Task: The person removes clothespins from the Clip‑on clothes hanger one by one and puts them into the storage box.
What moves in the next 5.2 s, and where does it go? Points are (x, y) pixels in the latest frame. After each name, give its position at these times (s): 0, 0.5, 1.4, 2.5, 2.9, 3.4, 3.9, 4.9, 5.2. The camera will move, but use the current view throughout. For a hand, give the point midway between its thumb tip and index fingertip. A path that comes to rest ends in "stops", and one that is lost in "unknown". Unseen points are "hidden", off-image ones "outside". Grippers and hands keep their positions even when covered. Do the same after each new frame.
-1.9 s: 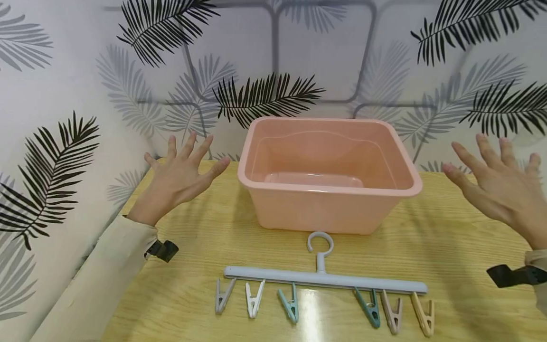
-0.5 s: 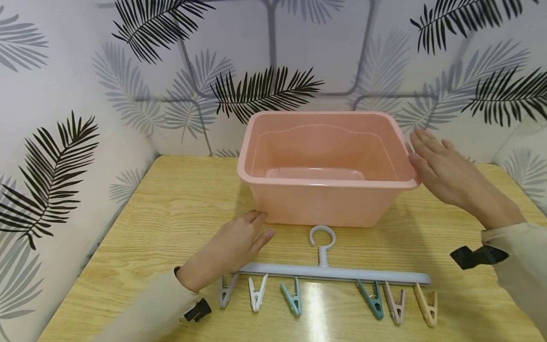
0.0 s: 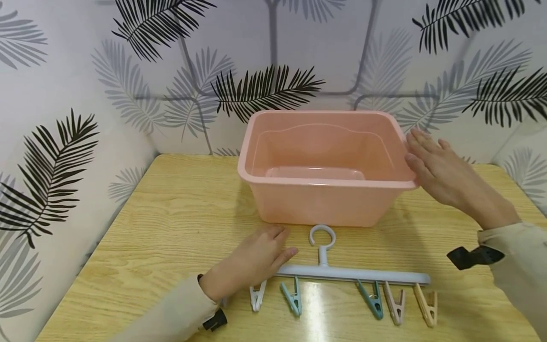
light blue clip hanger: (325, 273) (325, 273) (325, 273) (326, 272) (326, 271) (325, 264) (323, 252) (319, 232) (317, 226)
beige clothespin: (428, 309) (428, 309) (428, 309) (428, 310) (430, 313) (432, 307) (418, 275) (418, 251) (445, 251)
pale pink clothespin: (396, 307) (396, 307) (396, 307) (396, 308) (398, 309) (397, 301) (388, 274) (387, 251) (397, 245)
dark teal clothespin: (373, 302) (373, 302) (373, 302) (374, 303) (372, 303) (366, 295) (353, 267) (353, 249) (356, 249)
left hand: (293, 234) (292, 244) (291, 261) (294, 264) (292, 263) (290, 256) (286, 246) (285, 219) (290, 221)

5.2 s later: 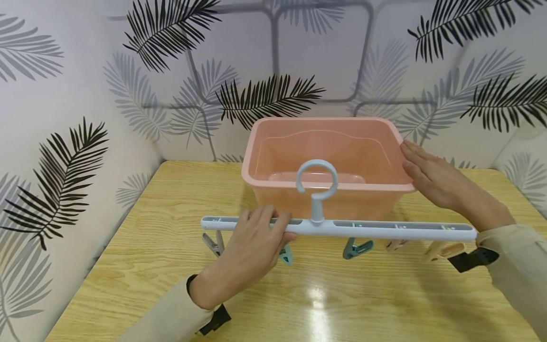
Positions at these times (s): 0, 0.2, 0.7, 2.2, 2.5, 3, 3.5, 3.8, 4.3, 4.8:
light blue clip hanger: (318, 227) (316, 222) (309, 210) (293, 199) (294, 197) (299, 197) (298, 199) (294, 195) stops
beige clothespin: (443, 250) (442, 248) (415, 226) (399, 220) (400, 218) (406, 222) (416, 232) (425, 217) (430, 219) (427, 223)
pale pink clothespin: (397, 245) (394, 241) (380, 227) (363, 220) (363, 219) (372, 220) (368, 225) (364, 220) (367, 224) (368, 218)
dark teal clothespin: (356, 249) (354, 240) (344, 227) (328, 219) (331, 218) (335, 218) (334, 222) (329, 217) stops
left hand: (292, 222) (286, 216) (284, 208) (275, 200) (276, 199) (281, 199) (281, 199) (278, 198) (277, 197) (273, 198)

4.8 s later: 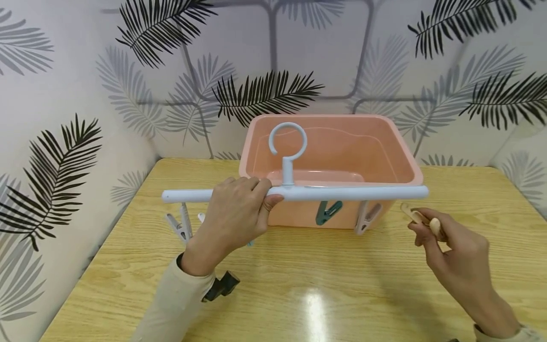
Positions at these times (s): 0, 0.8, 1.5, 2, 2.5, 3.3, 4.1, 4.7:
beige clothespin: (426, 222) (432, 210) (425, 194) (427, 185) (425, 175) (403, 161) (385, 151) (375, 145)
right hand: (405, 216) (414, 207) (413, 197) (417, 188) (412, 178) (392, 165) (376, 158) (368, 156)

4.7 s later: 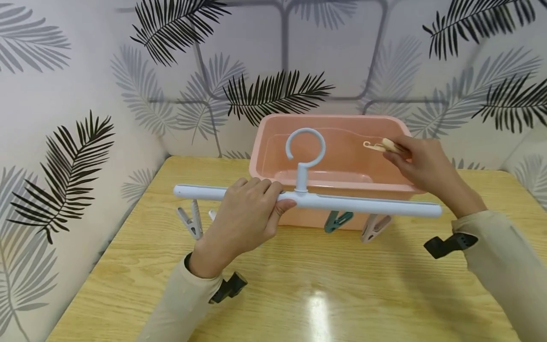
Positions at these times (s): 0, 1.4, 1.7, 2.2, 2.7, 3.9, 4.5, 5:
pale pink clothespin: (374, 227) (377, 223) (378, 221) (380, 221) (380, 220) (401, 225) (415, 218) (419, 217)
dark teal clothespin: (337, 221) (339, 217) (340, 215) (341, 214) (341, 215) (345, 217) stops
right hand: (379, 157) (420, 162) (435, 177) (422, 206) (392, 221) (385, 220) (394, 212) (400, 215)

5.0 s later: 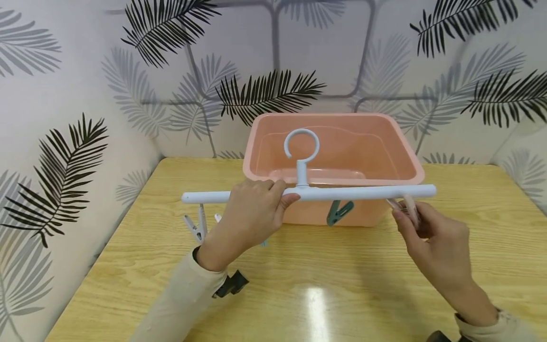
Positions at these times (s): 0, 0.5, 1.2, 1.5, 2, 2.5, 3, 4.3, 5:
light blue clip hanger: (303, 193) (307, 193) (295, 190) (297, 196) (297, 202) (298, 205) (298, 209) (301, 213) (303, 213)
pale pink clothespin: (407, 212) (405, 216) (415, 216) (434, 203) (443, 178) (417, 151) (390, 145) (364, 138) hidden
dark teal clothespin: (338, 213) (343, 212) (330, 208) (331, 213) (331, 220) (330, 222) (330, 228) stops
left hand: (285, 197) (290, 199) (280, 196) (283, 198) (283, 204) (282, 208) (283, 211) (286, 214) (286, 214)
right hand: (388, 211) (391, 215) (400, 214) (417, 202) (426, 178) (404, 161) (382, 155) (359, 147) (364, 153)

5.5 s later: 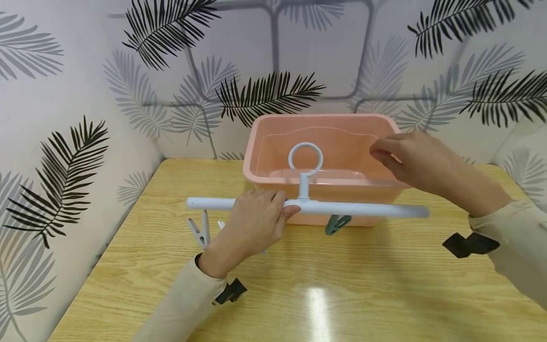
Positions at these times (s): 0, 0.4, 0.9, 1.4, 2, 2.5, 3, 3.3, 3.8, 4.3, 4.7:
light blue clip hanger: (304, 206) (295, 185) (303, 187) (310, 192) (319, 195) (317, 195) (316, 199) (314, 200) (316, 201) (319, 202) (315, 200)
dark teal clothespin: (337, 224) (331, 204) (338, 207) (344, 212) (354, 218) (360, 226) (368, 221) (369, 221) (374, 223) (379, 221) (383, 224)
left hand: (287, 208) (279, 193) (286, 193) (291, 196) (300, 199) (298, 199) (297, 201) stops
right hand: (366, 159) (378, 155) (406, 165) (370, 227) (351, 211) (347, 216) (352, 220) (351, 220) (356, 217) (369, 222) (371, 224)

